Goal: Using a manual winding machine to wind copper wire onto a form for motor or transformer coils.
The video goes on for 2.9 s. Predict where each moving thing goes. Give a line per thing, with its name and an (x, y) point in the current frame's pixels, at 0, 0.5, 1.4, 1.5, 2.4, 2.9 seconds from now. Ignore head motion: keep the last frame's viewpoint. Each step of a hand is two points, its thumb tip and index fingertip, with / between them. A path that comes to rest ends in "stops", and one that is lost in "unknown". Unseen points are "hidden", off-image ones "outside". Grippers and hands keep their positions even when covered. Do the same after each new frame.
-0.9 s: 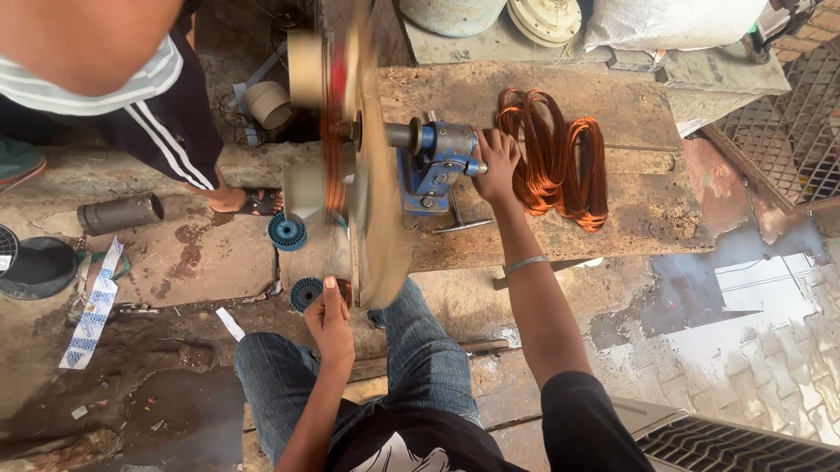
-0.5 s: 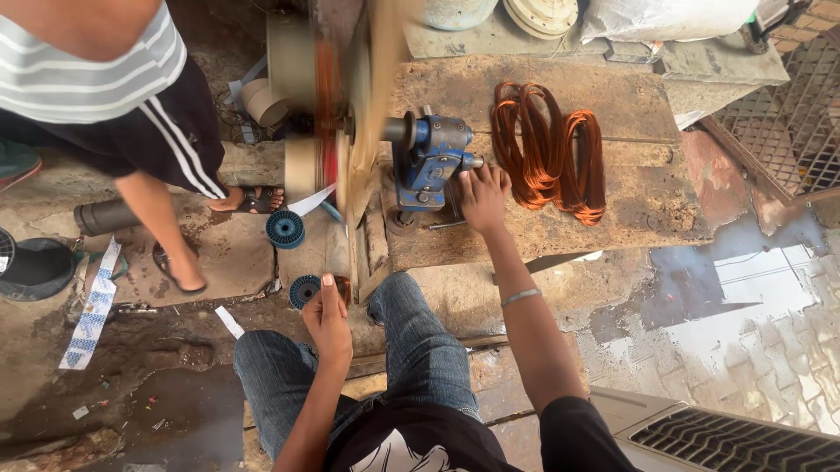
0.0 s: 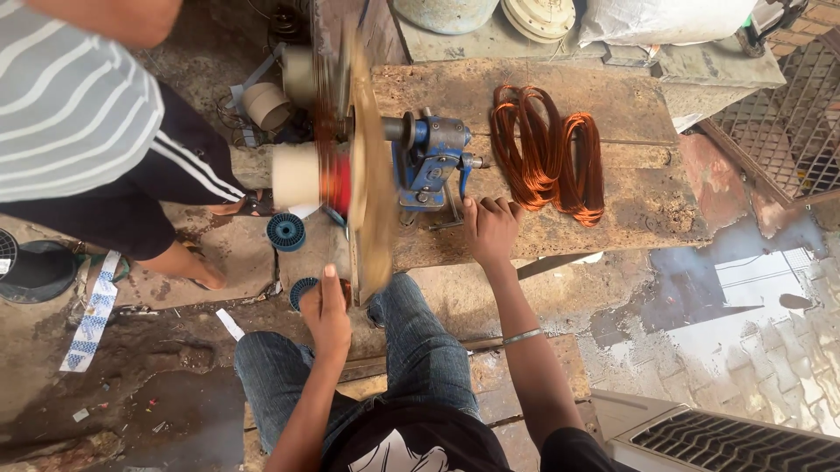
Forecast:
blue metal crank handle: (465, 184) (467, 183) (485, 180) (487, 174) (480, 136) (474, 125)
wooden winding form with bobbins: (357, 151) (355, 131) (360, 127) (363, 146) (358, 127) (356, 125)
left hand: (328, 271)/(333, 311) (314, 253)/(326, 293) (319, 274)/(334, 313) (319, 274)/(334, 313) (323, 277)/(339, 313) (325, 279)/(341, 315)
right hand: (470, 198)/(469, 207) (473, 200)/(480, 222) (525, 170)/(518, 202) (536, 155)/(523, 187) (531, 77)/(516, 103) (483, 97)/(476, 83)

